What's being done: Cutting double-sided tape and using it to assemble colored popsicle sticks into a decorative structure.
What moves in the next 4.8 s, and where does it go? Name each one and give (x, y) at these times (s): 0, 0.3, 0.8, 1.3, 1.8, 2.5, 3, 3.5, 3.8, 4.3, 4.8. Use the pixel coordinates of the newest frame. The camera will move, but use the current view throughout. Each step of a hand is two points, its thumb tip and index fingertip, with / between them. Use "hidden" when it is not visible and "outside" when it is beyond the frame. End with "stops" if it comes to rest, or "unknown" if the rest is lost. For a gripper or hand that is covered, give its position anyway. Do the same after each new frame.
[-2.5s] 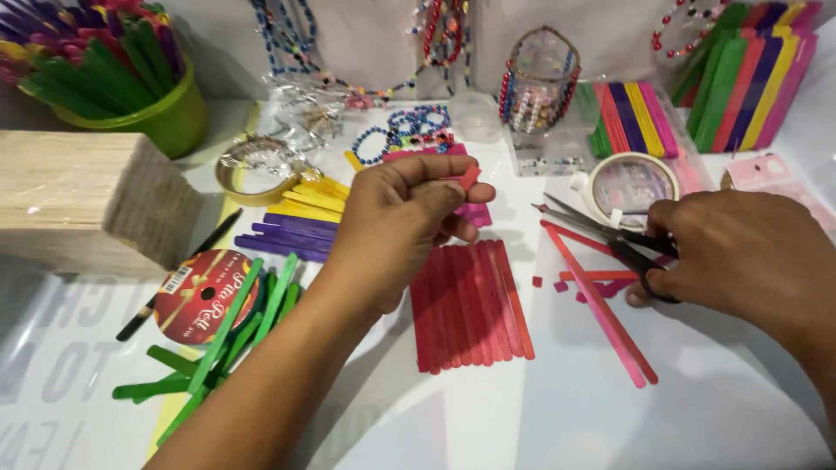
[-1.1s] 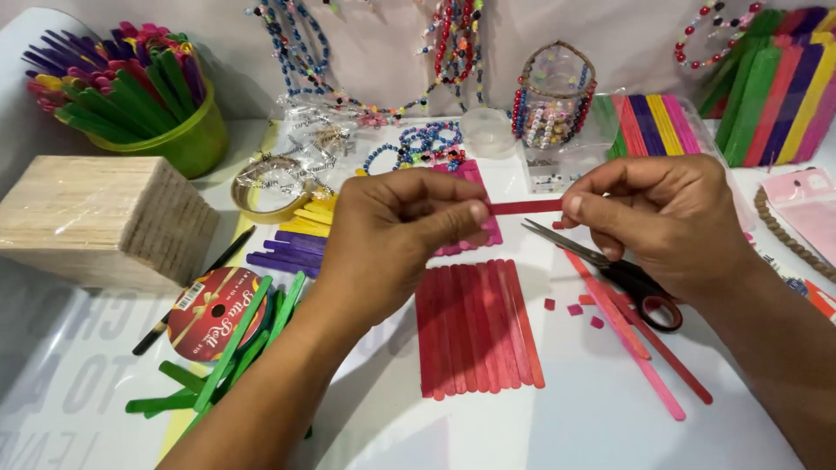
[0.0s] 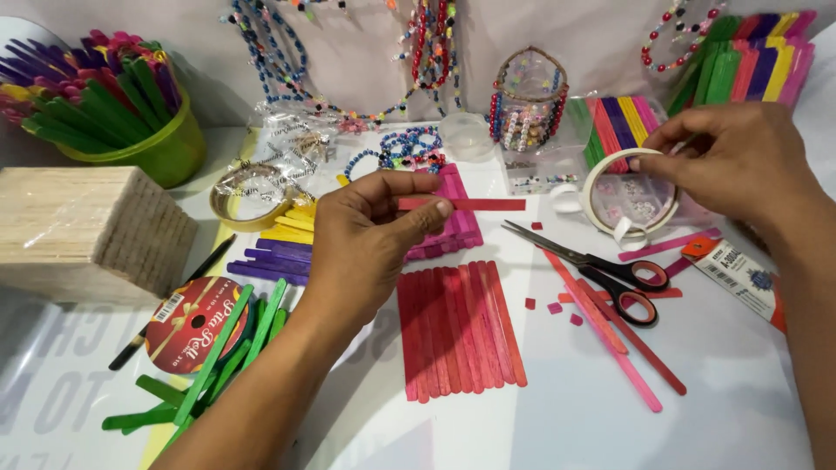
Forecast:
trimmed red popsicle stick: (462, 204) (467, 205) (459, 268) (449, 341) (443, 310) (367, 278) (446, 379) (471, 378) (476, 368) (461, 334) (446, 300)
white double-sided tape roll: (631, 193) (621, 194) (634, 168) (581, 228) (618, 191) (609, 188) (553, 267) (499, 237) (478, 243) (494, 228) (510, 212)
small curled scrap of white tape: (564, 198) (562, 217) (575, 171) (507, 272) (471, 243) (396, 218) (351, 203) stops
left hand: (449, 207)/(441, 187) (447, 207)/(445, 204) (400, 241)/(395, 240) (516, 270)/(512, 273) (475, 230)/(474, 236) (382, 184)/(384, 186) (536, 322)/(570, 286) (544, 293)/(562, 263) (531, 271)/(504, 305) (541, 282)/(492, 284) (509, 244)/(473, 188)
right hand: (642, 165)/(657, 151) (633, 174)/(640, 158) (631, 126)/(652, 116) (581, 179)/(597, 155) (622, 141)/(645, 118) (609, 143)/(631, 120) (532, 216)/(546, 222) (568, 266)/(544, 215) (519, 315)/(513, 217) (524, 281)/(525, 249) (520, 272)/(526, 253)

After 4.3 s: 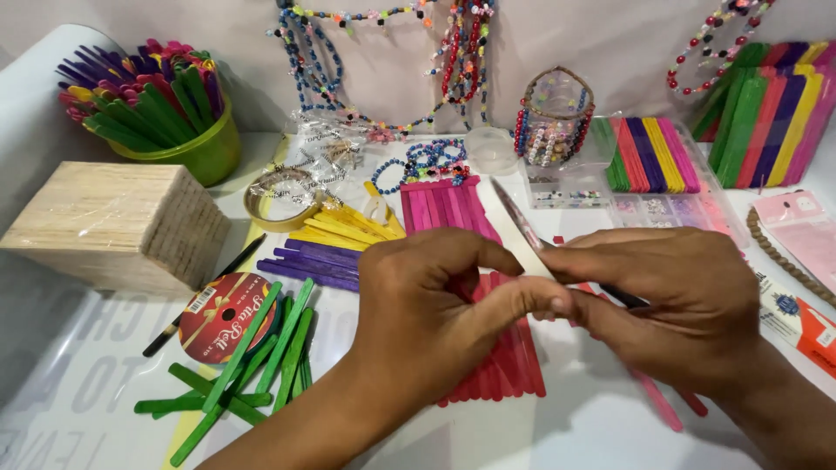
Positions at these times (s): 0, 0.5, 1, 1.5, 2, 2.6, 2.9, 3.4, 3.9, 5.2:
trimmed red popsicle stick: (484, 338) (471, 304) (474, 310) (469, 317) (479, 339) (488, 335) (474, 303) (472, 306) (507, 248) (543, 259)
white double-sided tape roll: (520, 238) (535, 224) (542, 247) (555, 247) (559, 259) (570, 284) (576, 251) (526, 301) (570, 273) (575, 301)
left hand: (566, 291)/(517, 291) (536, 253)/(502, 198) (532, 254)/(502, 204) (523, 245)/(509, 240) (534, 251)/(525, 239) (546, 258)/(537, 247) (481, 228)/(483, 247) (442, 229)/(458, 256) (490, 225)/(474, 175) (521, 260)/(517, 228)
right hand: (546, 291)/(548, 259) (542, 282)/(550, 264) (545, 277)/(568, 254) (531, 304)/(560, 273) (549, 288)/(568, 261) (556, 256)/(554, 253) (568, 245)/(586, 210) (510, 332)/(523, 275) (545, 279)/(565, 232) (553, 272)/(551, 265)

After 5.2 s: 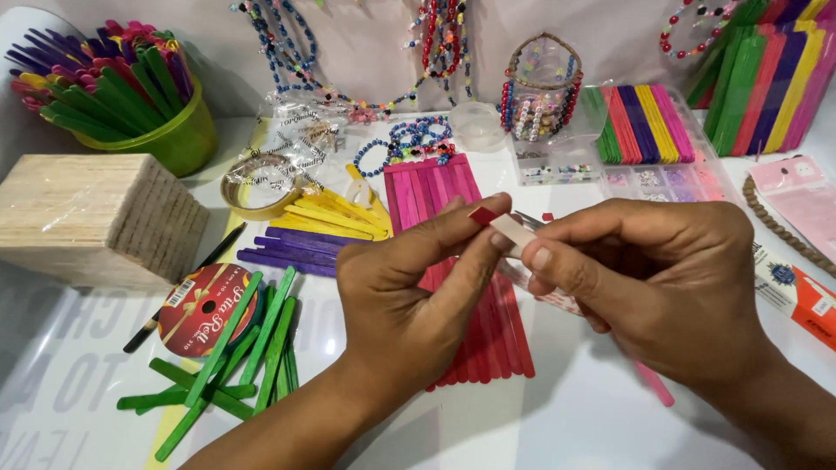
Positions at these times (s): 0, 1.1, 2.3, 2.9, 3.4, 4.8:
trimmed red popsicle stick: (520, 238) (527, 254) (534, 240) (531, 213) (519, 210) (493, 175)
white double-sided tape roll: (555, 281) (559, 294) (571, 282) (566, 278) (573, 273) (596, 236)
left hand: (496, 239)/(490, 206) (520, 264)/(530, 235) (496, 244)/(520, 237) (464, 214)/(488, 202) (452, 208)/(478, 199) (400, 160)/(428, 172)
right hand: (531, 251)/(530, 243) (534, 267)/(545, 266) (522, 255)/(543, 249) (524, 267)/(521, 215) (538, 276)/(527, 188) (567, 197)/(567, 210)

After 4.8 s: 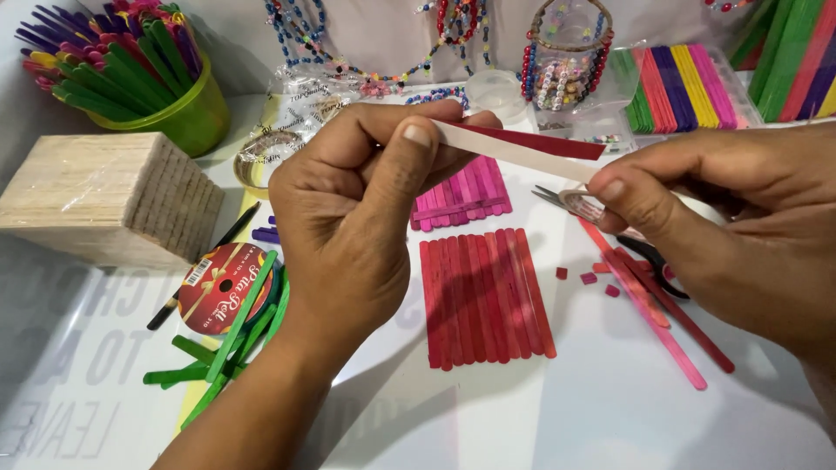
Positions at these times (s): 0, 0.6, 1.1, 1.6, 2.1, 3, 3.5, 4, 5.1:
trimmed red popsicle stick: (522, 140) (525, 147) (520, 159) (519, 158) (516, 159) (515, 212) (505, 258) hidden (492, 270)
white double-sided tape roll: (634, 209) (640, 203) (661, 198) (644, 204) (645, 203) (653, 216) (638, 234) (622, 253) (624, 260)
left hand: (418, 125)/(449, 139) (426, 136)/(456, 148) (431, 143)/(460, 144) (427, 143)/(452, 147) (424, 143)/(458, 144) (522, 247)/(525, 180) (548, 278)/(535, 266) (523, 256)/(542, 269) (539, 271)/(522, 288)
right hand: (601, 166)/(601, 181) (608, 155)/(610, 173) (601, 151)/(609, 164) (603, 149)/(610, 180) (603, 149)/(609, 182) (579, 211)/(587, 206) (541, 265)/(552, 273) (553, 264)/(545, 238) (564, 286)/(558, 244)

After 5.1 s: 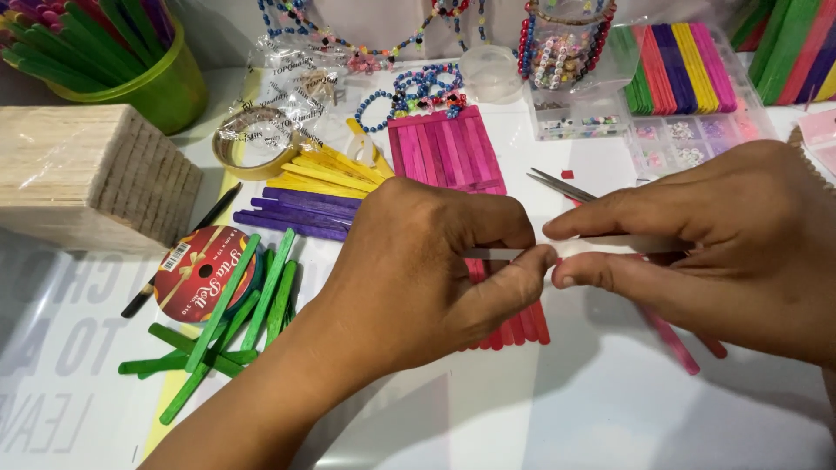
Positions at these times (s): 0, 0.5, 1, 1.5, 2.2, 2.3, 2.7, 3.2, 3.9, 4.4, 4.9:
trimmed red popsicle stick: (489, 255) (469, 246) (475, 254) (465, 244) (452, 231) (447, 222) hidden hidden hidden hidden hidden
white double-sided tape roll: (624, 244) (603, 211) (608, 224) (609, 209) (522, 137) (518, 121) (504, 114) (486, 125) (508, 142) (511, 153) (505, 158)
black scissors with red-lined handles: (568, 189) (568, 189) (568, 189) (568, 189) (627, 218) (625, 215) (648, 209) (706, 258) (651, 309) (646, 306) (629, 304)
left hand: (539, 255)/(519, 274) (517, 243)/(520, 263) (532, 241)/(525, 261) (558, 270)/(562, 274) (490, 176)/(495, 177) (492, 166)/(494, 176) (495, 176)/(498, 182) (493, 176)/(492, 186) (515, 198)/(507, 210) (510, 209)/(513, 221) (499, 217)/(510, 232)
right hand: (562, 271)/(556, 227) (578, 239)/(565, 189) (599, 240)/(570, 203) (599, 245)/(579, 202) (683, 259)/(679, 227) (679, 252)/(674, 232) (707, 234)/(690, 214) (792, 330)/(689, 267) (685, 421)/(641, 316) (676, 410)/(635, 329) (635, 387)/(618, 303)

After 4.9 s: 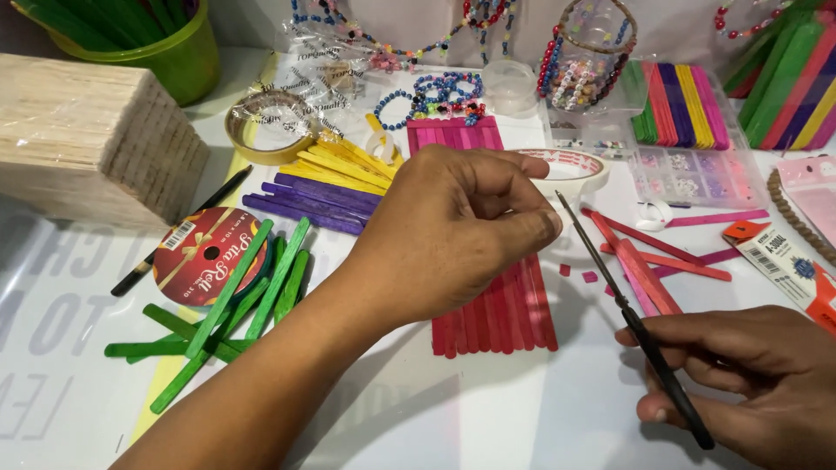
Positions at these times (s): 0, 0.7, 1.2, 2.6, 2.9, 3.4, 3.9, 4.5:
trimmed red popsicle stick: hidden hidden hidden (468, 160) (515, 246) (578, 211) (628, 177) (644, 184)
white double-sided tape roll: (558, 171) (570, 213) (568, 177) (618, 202) (645, 199) hidden hidden hidden
black scissors with red-lined handles: (634, 321) (628, 321) (708, 291) (728, 285) stops
left hand: (542, 227)/(551, 243) (597, 266)/(588, 279) (563, 228)/(565, 233) (475, 120)/(483, 111) (558, 203)/(541, 134) (583, 230)/(568, 172) (578, 226)/(564, 252) (581, 232)/(553, 258)
right hand: (633, 401)/(621, 320) (636, 416)/(634, 338) (719, 340)/(726, 292) (625, 245)/(626, 244) (611, 186)/(591, 159) (597, 201)/(601, 191) (587, 205)/(587, 194) (576, 226)/(582, 221)

